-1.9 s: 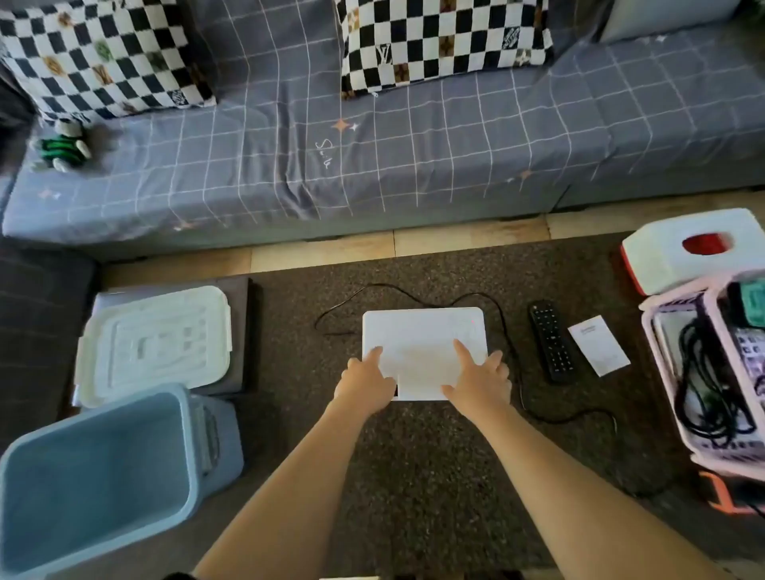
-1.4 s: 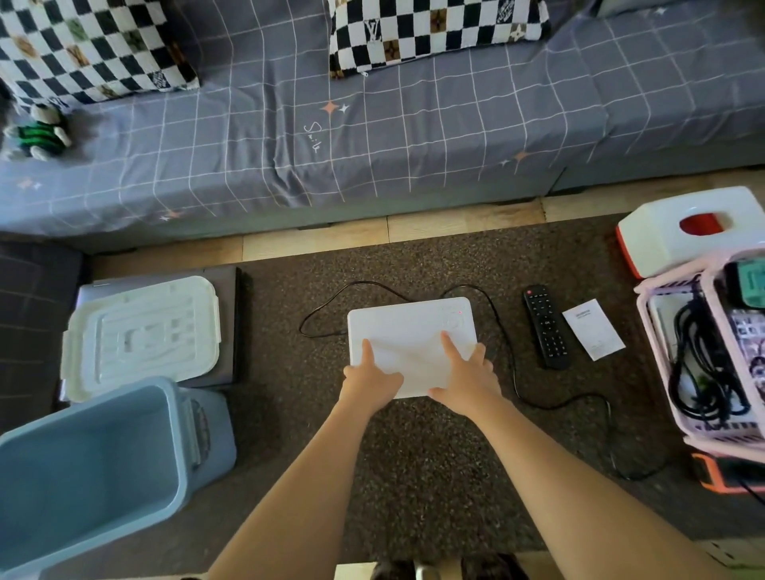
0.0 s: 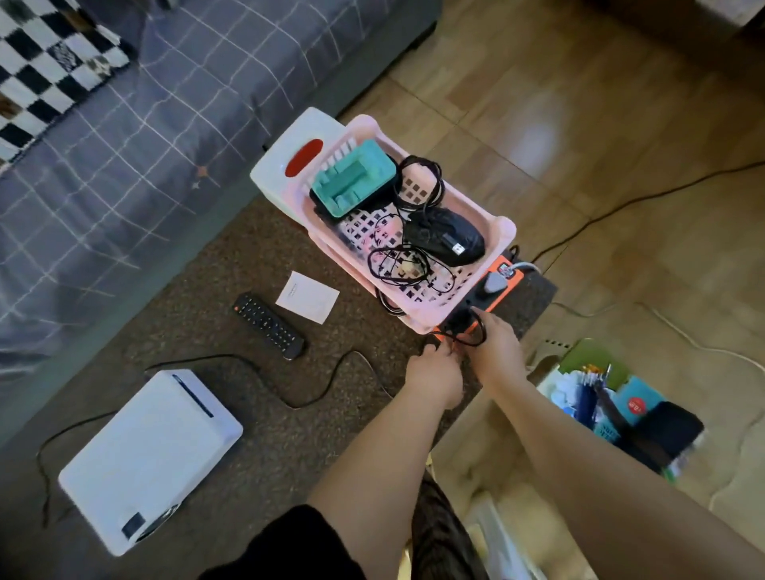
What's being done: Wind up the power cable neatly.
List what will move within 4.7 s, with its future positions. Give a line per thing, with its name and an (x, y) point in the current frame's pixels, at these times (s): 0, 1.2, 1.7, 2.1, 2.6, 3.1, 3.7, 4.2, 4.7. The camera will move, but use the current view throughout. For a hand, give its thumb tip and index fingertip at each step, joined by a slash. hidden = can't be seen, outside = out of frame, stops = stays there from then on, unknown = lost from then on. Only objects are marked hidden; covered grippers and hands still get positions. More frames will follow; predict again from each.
black power cable: (293, 404) (289, 409) outside outside outside hidden hidden outside hidden
left hand: (442, 382)/(451, 343) (333, 405)/(314, 390) outside outside outside outside outside outside outside
right hand: (467, 337)/(473, 306) (336, 392)/(346, 395) outside outside outside outside outside outside outside

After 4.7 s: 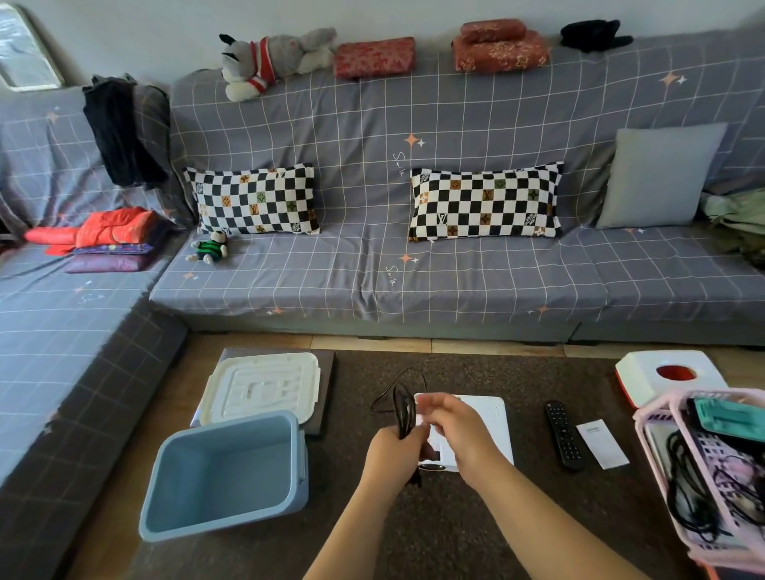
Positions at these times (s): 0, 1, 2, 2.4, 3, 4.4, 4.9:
black power cable: (406, 425) (388, 415) (374, 430) (354, 415) (344, 429) (380, 397) (406, 408)
left hand: (427, 423)/(434, 449) (397, 397)/(409, 416) (391, 424)/(407, 425) (396, 421)/(384, 403) (358, 429)/(360, 425) (390, 397)/(390, 399) (407, 409)/(404, 408)
right hand: (428, 415)/(411, 399) (415, 396)/(402, 396) (391, 406)/(375, 394) (372, 404)/(368, 401) (353, 434)/(350, 441) (392, 387)/(381, 390) (418, 403)/(420, 396)

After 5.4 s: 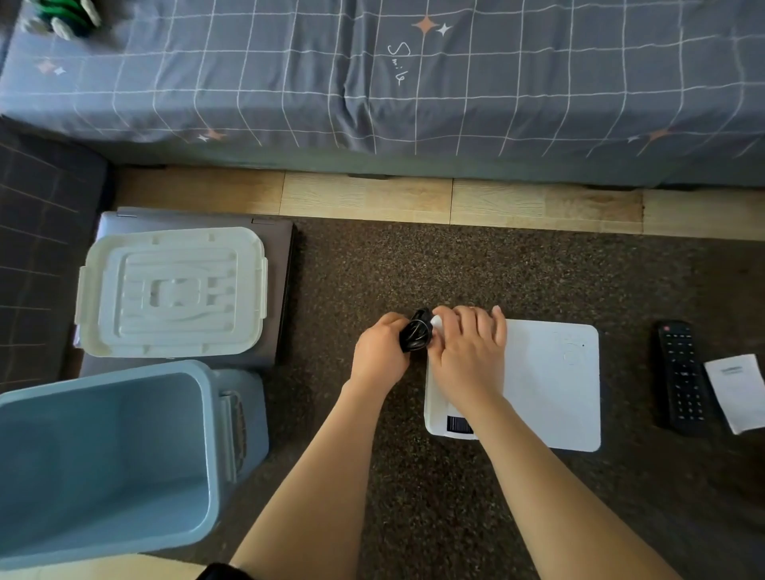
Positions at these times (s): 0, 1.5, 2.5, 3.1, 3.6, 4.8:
black power cable: (415, 332) outside outside outside outside hidden
left hand: (405, 341)/(410, 325) outside outside outside outside outside
right hand: (438, 331)/(443, 316) (728, 558)/(578, 520) outside outside outside unknown

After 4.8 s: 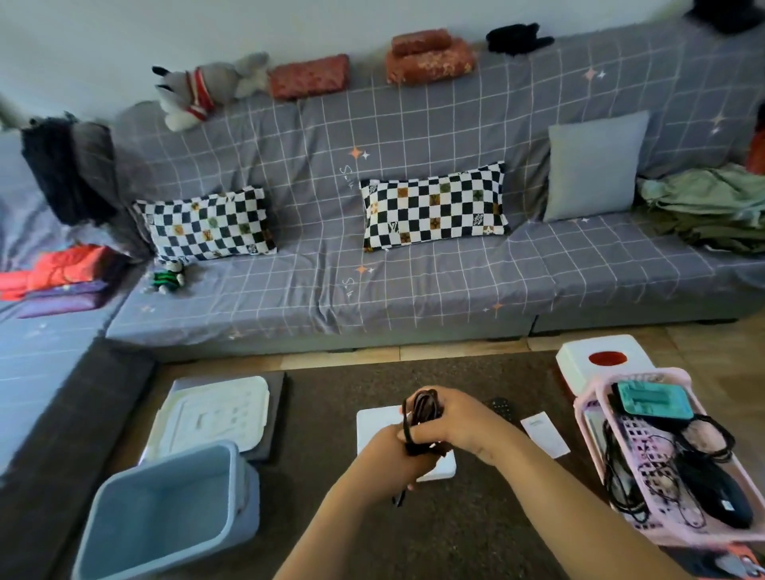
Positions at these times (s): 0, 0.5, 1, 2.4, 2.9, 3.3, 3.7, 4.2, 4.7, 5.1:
black power cable: (418, 433) (312, 413) (342, 402) (333, 394) (356, 384) (364, 398) (365, 390) (330, 390) (347, 404) (338, 408)
black elastic band: (408, 428) (348, 409) (379, 361) (364, 362) (375, 337) (375, 373) (379, 419) (349, 390) (354, 394) (340, 399)
left hand: (434, 450)/(440, 452) (341, 389)/(334, 406) (358, 390)/(358, 394) (342, 363)/(356, 379) (356, 384)/(367, 390) (372, 407)/(377, 389) (367, 413)/(370, 390) (337, 364)/(353, 374) (343, 371)/(373, 389) (334, 390)/(355, 398)
right hand: (396, 435)/(399, 410) (346, 430)/(360, 437) (369, 347)/(370, 332) (373, 360)/(341, 349) (370, 346)/(365, 313) (344, 386)/(365, 364) (371, 375)/(357, 408) (370, 383)/(368, 416) (357, 391)/(353, 384) (341, 399)/(341, 395)

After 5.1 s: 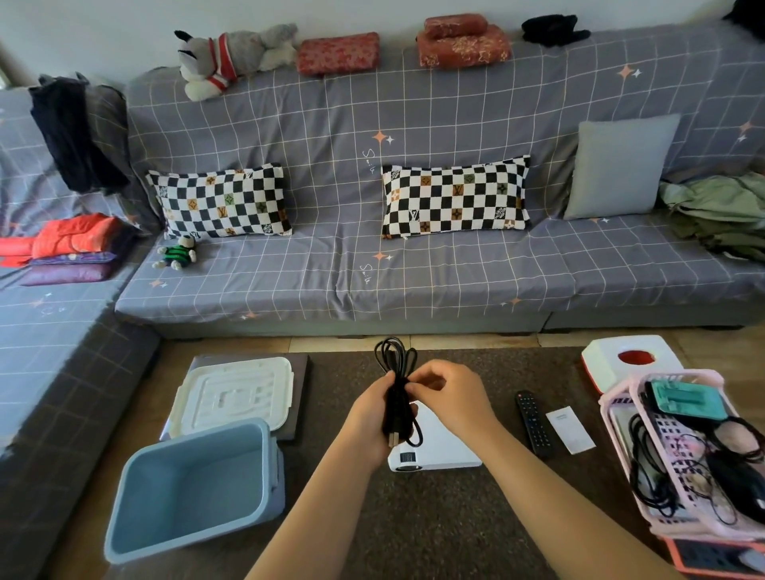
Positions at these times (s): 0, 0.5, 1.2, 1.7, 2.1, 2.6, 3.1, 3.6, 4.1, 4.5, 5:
black power cable: (398, 392) (400, 393) (430, 386) (440, 387) (441, 388) (460, 381) (468, 391) (462, 392) (453, 393) (456, 403) (430, 399)
black elastic band: (405, 384) (421, 391) (443, 358) (428, 391) hidden hidden hidden hidden hidden hidden hidden
left hand: (395, 374)/(414, 383) (409, 364)/(423, 384) (434, 376)/(436, 361) (435, 418)/(435, 406) (435, 374)/(438, 372) (426, 379)/(427, 361) (425, 386)/(449, 391) (430, 384)/(447, 386) (435, 403)/(449, 394) (435, 395)/(441, 395) (420, 390)/(420, 381)
right hand: (407, 384)/(405, 379) (429, 378)/(453, 404) (428, 359)/(433, 327) (423, 376)/(427, 346) (424, 373)/(426, 379) (437, 375)/(423, 361) (446, 393)/(433, 376) (456, 385)/(432, 375) (448, 378)/(434, 365) (459, 358)/(448, 351) (442, 366)/(427, 364)

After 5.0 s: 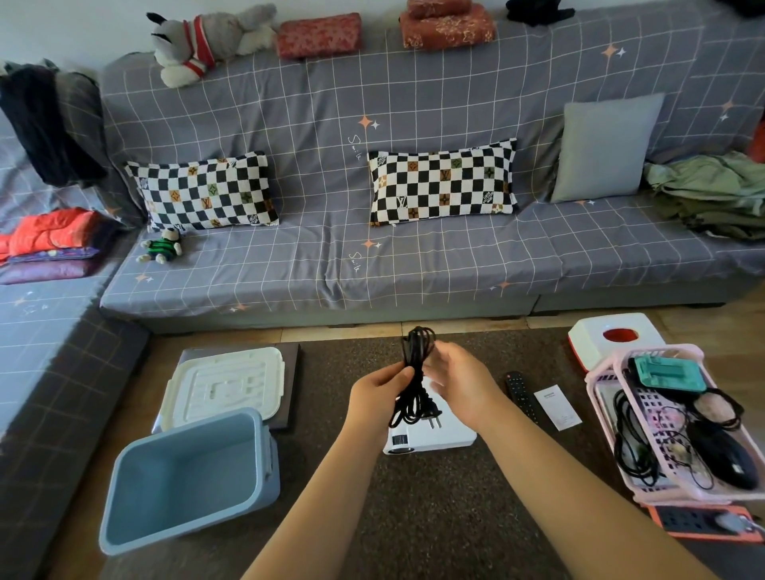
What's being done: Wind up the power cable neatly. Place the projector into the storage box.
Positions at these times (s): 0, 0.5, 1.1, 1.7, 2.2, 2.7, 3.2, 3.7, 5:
black power cable: (415, 378) (396, 389) (349, 432) (361, 478) (363, 474) (358, 481) stops
white projector: (430, 419) (430, 419) (430, 419) (430, 419) (426, 411) (425, 413) (425, 417) (420, 432) (376, 414)
blue plastic storage box: (189, 480) (189, 480) (189, 480) (189, 480) (189, 480) (189, 480) (189, 480) (189, 480) (233, 479)
left hand: (408, 372)/(408, 363) (386, 378)/(398, 376) (344, 421)/(351, 418) (364, 467)/(347, 459) (366, 469)/(354, 459) (395, 439)/(383, 424) (389, 419)/(377, 412) (383, 409)/(377, 419) (305, 474)/(301, 462)
right hand: (429, 348)/(414, 346) (393, 380)/(379, 375) (350, 427)/(341, 414) (385, 465)/(377, 457) (421, 440)/(420, 430) (446, 433)/(467, 411) (440, 425)/(457, 406) (439, 449)/(447, 401) (370, 443)/(394, 402)

